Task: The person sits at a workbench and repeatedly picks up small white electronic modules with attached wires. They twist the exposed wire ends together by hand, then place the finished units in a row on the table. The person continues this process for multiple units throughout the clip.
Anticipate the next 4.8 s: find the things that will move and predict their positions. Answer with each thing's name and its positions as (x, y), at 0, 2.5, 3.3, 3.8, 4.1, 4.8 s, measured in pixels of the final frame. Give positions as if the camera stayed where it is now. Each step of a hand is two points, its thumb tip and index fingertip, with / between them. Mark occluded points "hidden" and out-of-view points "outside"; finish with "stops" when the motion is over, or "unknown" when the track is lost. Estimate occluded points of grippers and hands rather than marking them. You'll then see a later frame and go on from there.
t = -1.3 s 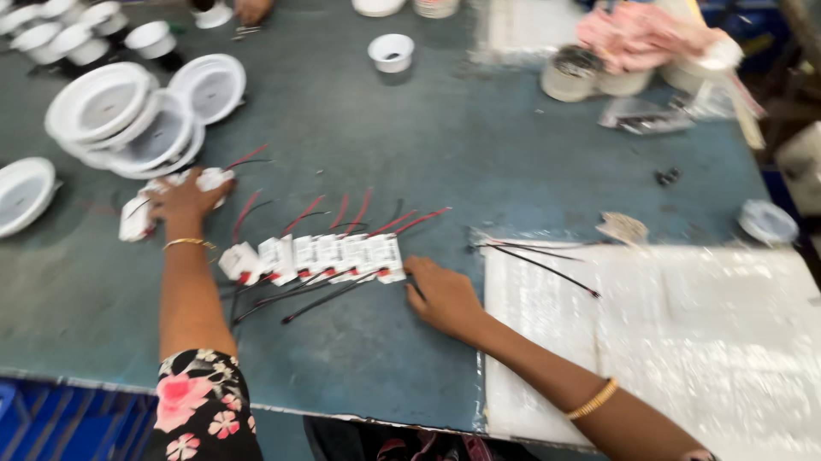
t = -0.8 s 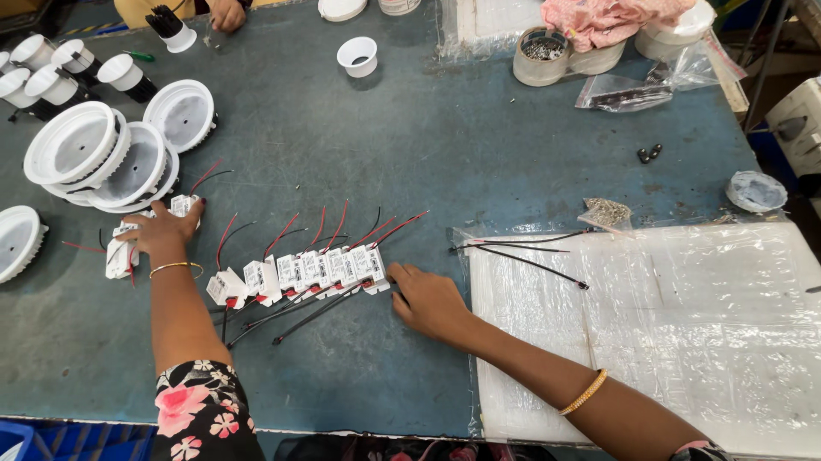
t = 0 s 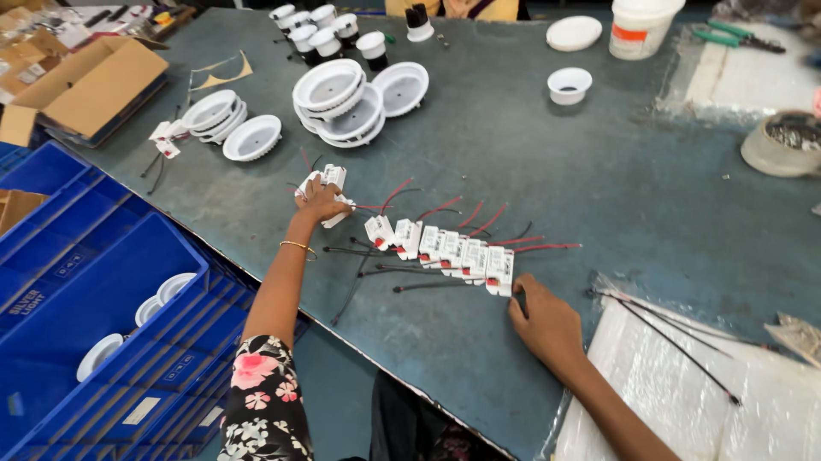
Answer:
white LED driver module with red terminal: hidden hidden (342, 236) (515, 390) (522, 427) (523, 435)
white LED driver module with red terminal: hidden hidden (357, 193) (517, 290) (518, 331) (519, 337)
white LED driver module with wires: hidden hidden (359, 179) (505, 258) (519, 294) (512, 305)
small black hand tool: (522, 302) (493, 289) (525, 281) (532, 280) (537, 279) (550, 277)
right hand: (511, 302)/(518, 290) (492, 290)/(496, 280) (514, 283)/(521, 276) (554, 246)/(545, 251) (564, 239)/(555, 251) (532, 266)/(529, 269)

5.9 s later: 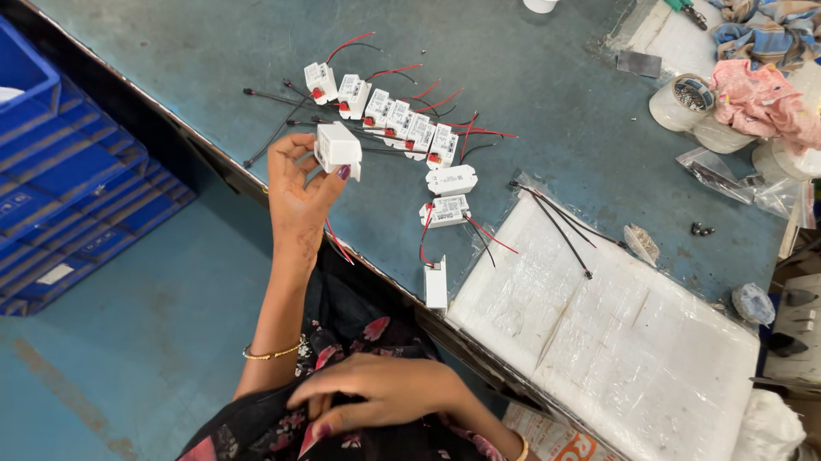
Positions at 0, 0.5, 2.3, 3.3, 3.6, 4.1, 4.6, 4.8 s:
white LED driver module with red terminal: (337, 149) (398, 248) (412, 252) stops
white LED driver module with red terminal: (436, 283) (443, 280) (450, 245) stops
black connector cable: (562, 233) (562, 233) (737, 276) (413, 296) (406, 291) (387, 302) stops
left hand: (345, 175)/(312, 141) (393, 271)/(394, 207) outside (424, 308)/(437, 298) (429, 299)/(432, 286) (413, 281)/(421, 279) (409, 270)/(416, 268) (407, 268)/(413, 266)
right hand: (329, 420)/(306, 392) (438, 281)/(456, 247) (767, 336)/(773, 336) (454, 291)/(450, 278) (447, 287)/(445, 282) (434, 276)/(431, 275) (432, 271)/(428, 266) (429, 269)/(425, 266)

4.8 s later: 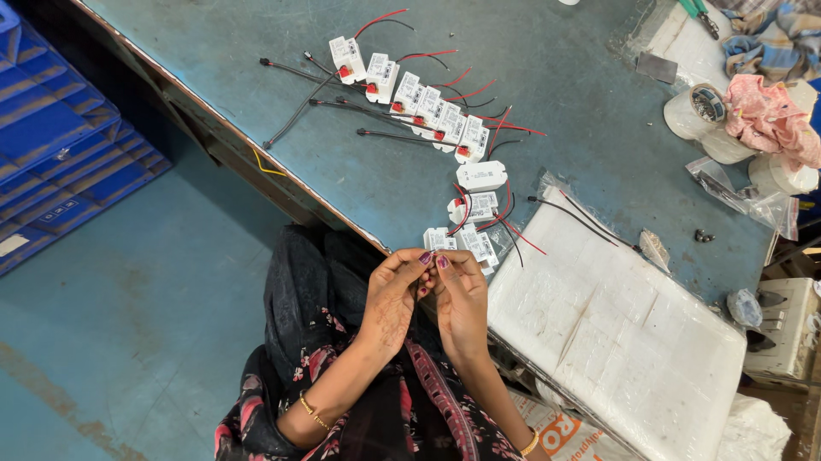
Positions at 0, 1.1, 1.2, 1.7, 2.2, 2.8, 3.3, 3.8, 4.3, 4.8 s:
black connector cable: (414, 297) (383, 277) (385, 276) (395, 272) (398, 273) (401, 273) (395, 276) (396, 281) stops
left hand: (422, 260)/(427, 257) (394, 263)/(398, 259) (397, 262)/(399, 258) (412, 271)/(412, 264) (414, 273)/(414, 266) (421, 271)/(418, 264) (414, 278)/(414, 268) (417, 281)/(414, 269) (420, 281)/(415, 269) (424, 279)/(419, 269)
right hand: (444, 262)/(440, 258) (439, 264)/(433, 233) (437, 262)/(434, 231) (455, 273)/(454, 258) (439, 273)/(442, 237) (447, 274)/(446, 261) (444, 288)/(441, 276) stops

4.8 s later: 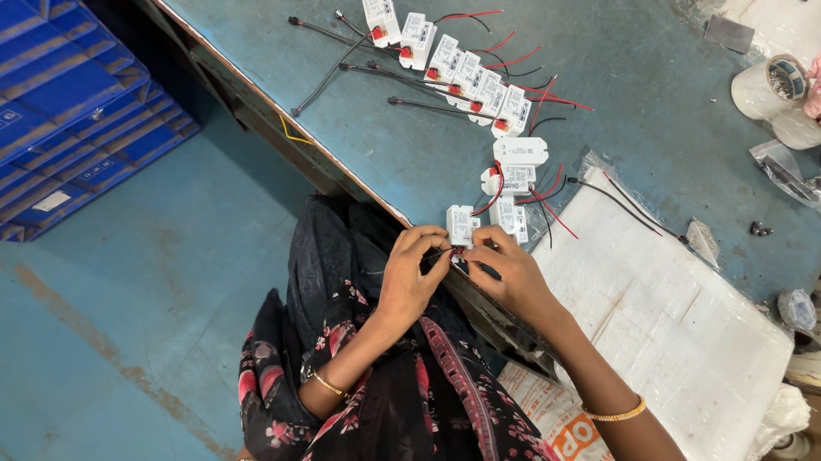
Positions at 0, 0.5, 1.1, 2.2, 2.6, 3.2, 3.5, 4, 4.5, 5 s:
white LED driver module with red terminal: (463, 229) (463, 227) (463, 228) (461, 227) (460, 227) (460, 227) (459, 226) (455, 224) (411, 174) (356, 74)
black connector cable: (426, 259) (428, 257) (424, 259) (431, 264) (413, 259) (390, 273) (393, 271) (390, 264) (366, 192) (303, 81)
small black hand tool: (488, 270) (488, 268) (480, 272) (478, 273) (475, 271) (474, 271) (473, 270) (481, 264) (494, 263) (508, 263)
left hand: (449, 257)/(444, 247) (448, 254)/(441, 246) (446, 253)/(439, 243) (444, 258)/(444, 246) (440, 248)/(436, 246) (442, 248)/(434, 248) (441, 244)/(435, 246) (443, 241)/(432, 245) (394, 186)/(390, 193) (345, 87)/(325, 76)
right hand: (470, 268)/(469, 257) (470, 262)/(468, 248) (468, 262)/(466, 252) (465, 260)/(462, 249) (463, 259)/(460, 248) (461, 261)/(458, 248) (460, 257)/(457, 246) (462, 256)/(456, 244) (537, 216)/(532, 203) (592, 208)/(599, 204)

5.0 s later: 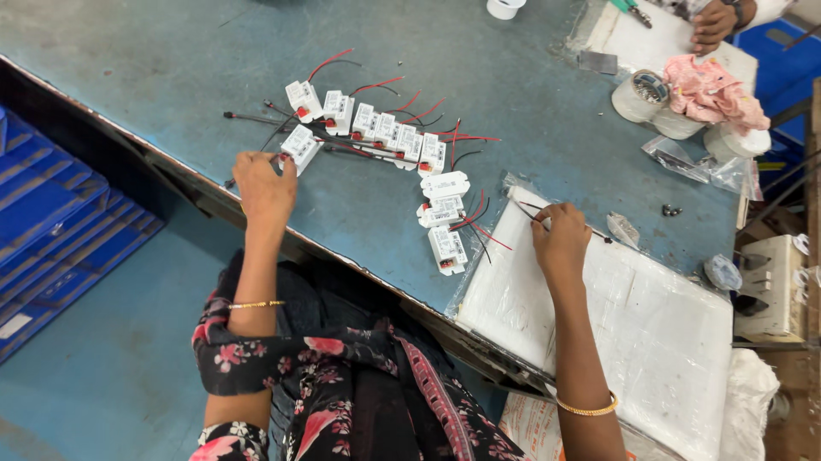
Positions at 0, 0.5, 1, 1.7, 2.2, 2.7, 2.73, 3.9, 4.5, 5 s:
white LED driver module with red terminal: (446, 248) (446, 248) (446, 248) (446, 248) (446, 248) (446, 248) (446, 250) (431, 257) stops
black connector cable: (250, 163) (231, 168) stops
black connector cable: (561, 218) (438, 289) (440, 288) (423, 295) (409, 317) (389, 280) (390, 281) (392, 294) (388, 298) (387, 300)
left hand: (292, 161)/(272, 155) (424, 294)/(430, 290) (420, 309)/(426, 310) (427, 285)/(432, 286) (419, 282)/(426, 280) (414, 266)/(415, 265) (414, 268)/(415, 266) (427, 287)/(423, 279) (425, 293)/(423, 284) (427, 296)/(424, 285)
right hand: (537, 223)/(542, 218) (451, 293)/(450, 285) (470, 279)/(463, 271) (447, 284)/(441, 278) (439, 272)/(432, 274) (466, 255)/(466, 238) (465, 254)/(466, 233) (445, 290)/(437, 247) (446, 293)/(437, 250) (447, 294)/(441, 254)

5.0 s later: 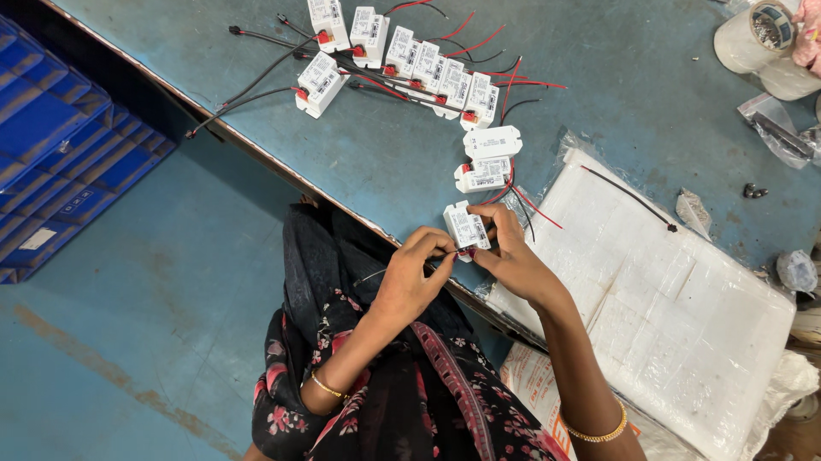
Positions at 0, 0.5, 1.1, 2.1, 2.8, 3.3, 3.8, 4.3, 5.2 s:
black connector cable: (410, 264) (413, 268) (413, 268) (415, 265) (402, 262) (440, 262) (444, 262) (425, 246) (397, 256)
left hand: (452, 259)/(450, 247) (457, 259)/(452, 249) (456, 254)/(451, 244) (457, 244)/(450, 237) (459, 247)/(454, 233) (454, 248)/(452, 237) (453, 257)/(453, 240) (448, 245)/(449, 232) (456, 235)/(451, 239)
right hand: (473, 256)/(471, 212) (474, 255)/(470, 211) (473, 249)/(472, 208) (473, 257)/(472, 244) stops

